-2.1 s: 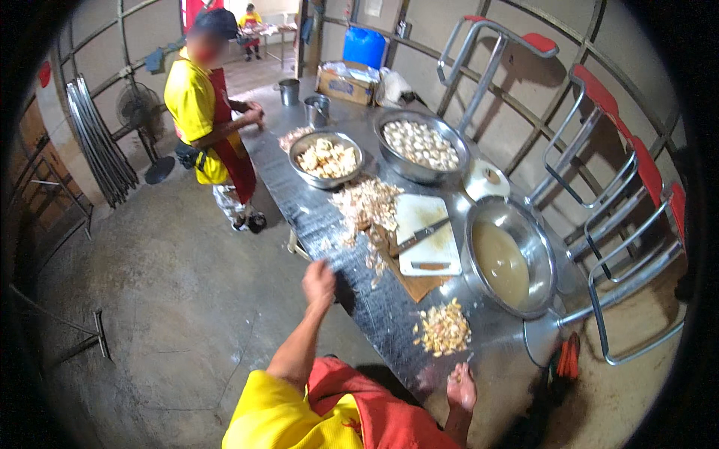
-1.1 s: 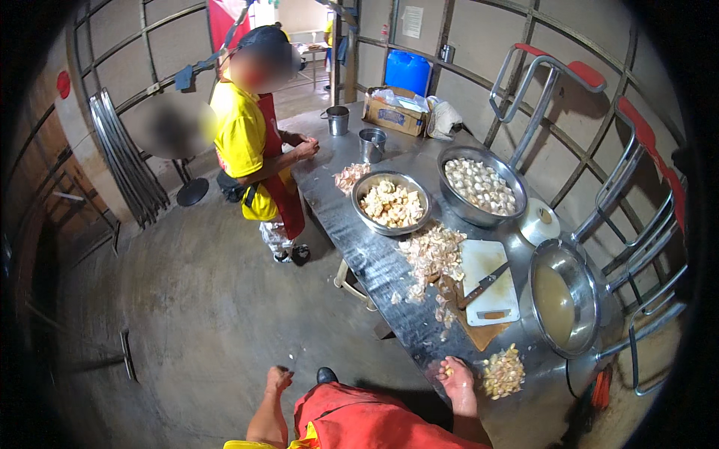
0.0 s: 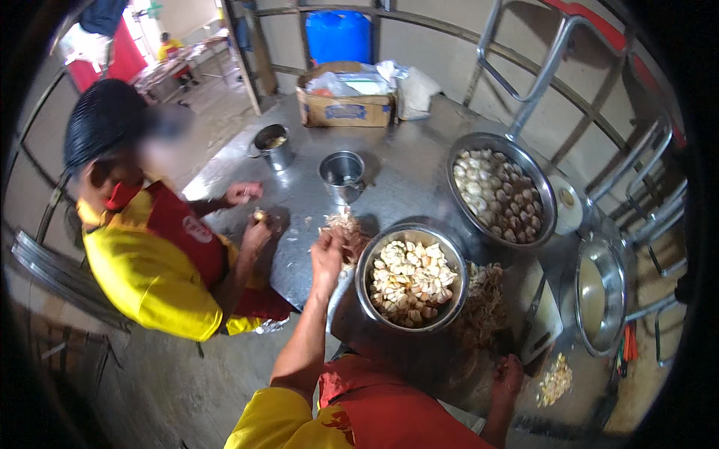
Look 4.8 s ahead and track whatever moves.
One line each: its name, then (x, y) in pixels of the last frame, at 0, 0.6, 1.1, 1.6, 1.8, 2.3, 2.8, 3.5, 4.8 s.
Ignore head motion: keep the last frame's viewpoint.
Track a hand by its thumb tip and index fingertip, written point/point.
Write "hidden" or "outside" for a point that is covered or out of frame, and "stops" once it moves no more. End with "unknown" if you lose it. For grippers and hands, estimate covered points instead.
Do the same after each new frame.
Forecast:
steel mug with handle: (343, 178) (346, 187) (481, 296) (558, 439) (587, 396) (598, 375) stops
stool with round tan seat: (367, 330) (367, 330) (367, 330) (367, 330) (367, 330) (367, 330) (367, 330) (367, 330) (428, 414)
left hand: (341, 231)/(347, 236) (336, 195)/(338, 196) (451, 318)/(452, 312) (549, 431)/(543, 436) (579, 395)/(575, 398) (582, 402)/(576, 406) outside (370, 356)/(374, 356) (418, 420)/(409, 408)
right hand: (511, 359)/(510, 359) outside outside outside outside outside (568, 423)/(570, 419) (575, 416)/(574, 415) (560, 418)/(559, 416)

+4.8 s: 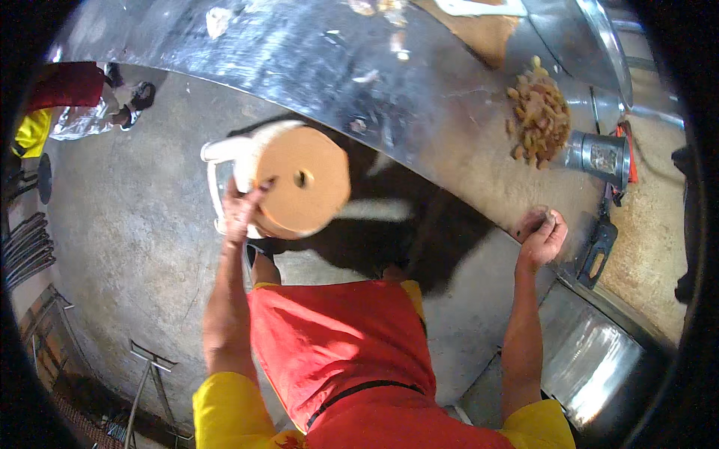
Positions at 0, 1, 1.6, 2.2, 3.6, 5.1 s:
stool with round tan seat: (294, 182) (354, 217) hidden hidden hidden hidden
handful of garlic cloves: hidden hidden hidden hidden (573, 118) (570, 136)
left hand: (266, 191)/(255, 173) (372, 231)/(365, 231) (401, 206)/(390, 204) (358, 19)/(349, 5) (547, 109)/(536, 82) (570, 130)/(563, 125)
right hand: (552, 218)/(548, 212) (560, 220)/(558, 213) (557, 207)/(560, 203) (577, 173)/(575, 165) (582, 122)/(582, 106) (581, 131)/(575, 120)

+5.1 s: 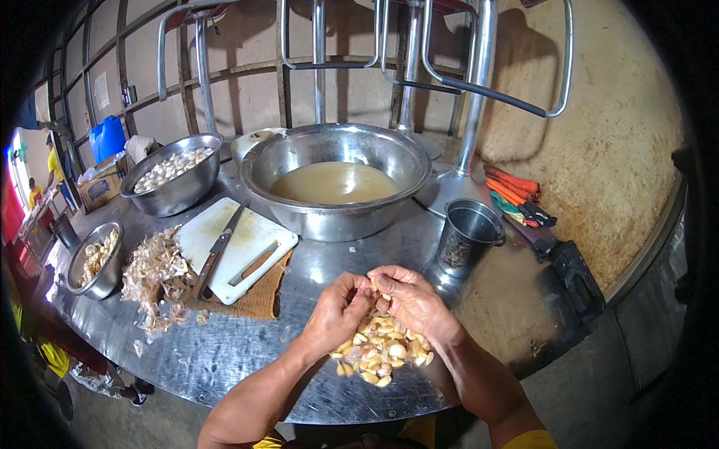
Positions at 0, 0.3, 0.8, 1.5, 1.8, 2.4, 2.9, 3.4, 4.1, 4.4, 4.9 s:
left hand: (368, 291)/(368, 292) (366, 284)/(369, 285) (368, 289)/(366, 272) (366, 288)/(363, 282) (366, 286)/(368, 279) (356, 284)/(357, 281) (363, 290)/(358, 288) (361, 282)/(362, 276) (349, 277)/(354, 280) (361, 277)/(363, 266) (364, 280)/(362, 276)
right hand: (382, 278)/(373, 275) (381, 279)/(368, 274) (407, 245)/(370, 258) (379, 275)/(369, 273) (384, 270)/(375, 269) (379, 277)/(369, 273) (372, 282)/(367, 277) (373, 282)/(367, 271) (372, 284)/(365, 273) (380, 273)/(368, 267) (402, 249)/(374, 258)

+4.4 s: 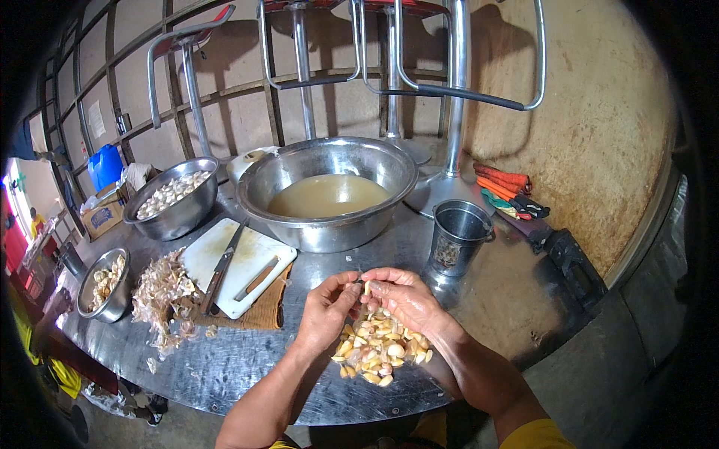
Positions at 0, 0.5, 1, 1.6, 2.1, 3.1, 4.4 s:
handful of garlic cloves: (368, 291) (378, 287) (373, 299) (393, 289) (381, 286) (371, 297) (372, 292)
left hand: (357, 287)/(359, 276) (360, 290)/(358, 286) (357, 290)/(352, 279) (317, 271)/(312, 272) (351, 317)/(373, 297) (355, 301)/(354, 303) (351, 289)/(354, 289)
right hand: (375, 282)/(363, 277) (393, 257)/(368, 268) (391, 258)/(358, 271) (389, 267)/(378, 268) (377, 286)/(371, 275) (364, 304)/(355, 295) (370, 295)/(362, 284)

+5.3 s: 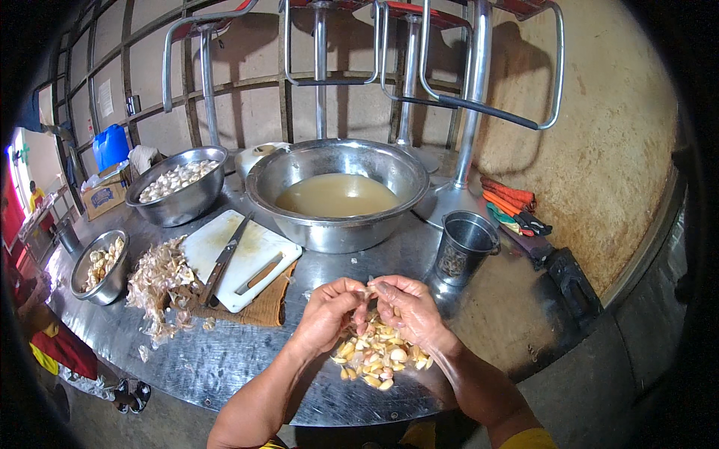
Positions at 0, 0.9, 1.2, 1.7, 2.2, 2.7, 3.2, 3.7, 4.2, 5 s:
handful of garlic cloves: (380, 299) (392, 305) (389, 308) (384, 314) (379, 320) (390, 305) (386, 313) (391, 309) (387, 295) (394, 314)
left hand: (361, 295)/(366, 295) (369, 293)/(370, 284) (367, 302)/(363, 301) (311, 287)/(316, 271) (322, 288)/(319, 284) (366, 302)/(372, 290) (368, 315)/(368, 302) (354, 292)/(357, 283) (364, 295)/(365, 293) (369, 299)/(374, 300)
right hand: (383, 283)/(373, 287) (384, 283)/(377, 281) (373, 290)/(369, 290) (361, 311)/(352, 303) (359, 326)/(354, 326) (387, 287)/(378, 290) (380, 292)/(374, 297) (385, 291)/(377, 290) (376, 298)/(375, 292) (383, 285)/(369, 287)

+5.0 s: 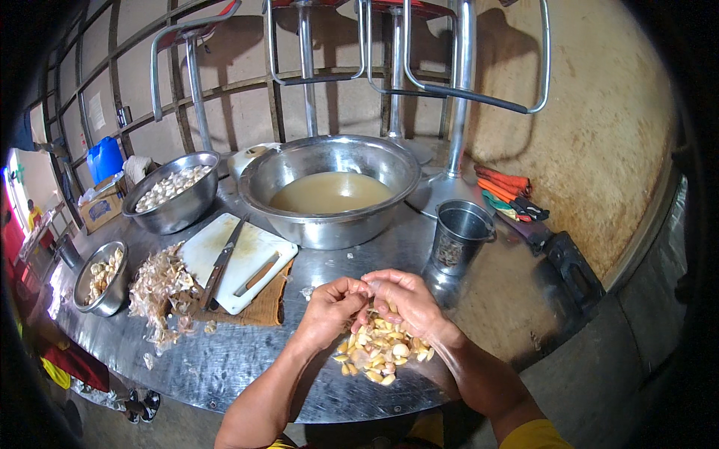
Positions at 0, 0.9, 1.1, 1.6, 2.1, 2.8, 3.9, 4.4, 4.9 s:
handful of garlic cloves: (391, 306) (396, 302) (394, 307) (384, 296) (380, 315) (396, 304) (387, 308) (384, 284) hidden
left hand: (365, 293)/(370, 294) (321, 304)/(323, 296) (333, 324)/(337, 315) (345, 338)/(345, 330) (363, 310)/(363, 299) (354, 336)/(361, 329) (355, 293)/(358, 291) (362, 288)/(362, 290) (364, 295)/(364, 290)
right hand: (378, 278)/(365, 281) (386, 284)/(378, 279) (378, 290)/(371, 287) (368, 301)/(362, 296) (370, 290)/(360, 301) (383, 288)/(379, 282) (380, 292)/(371, 287) stops

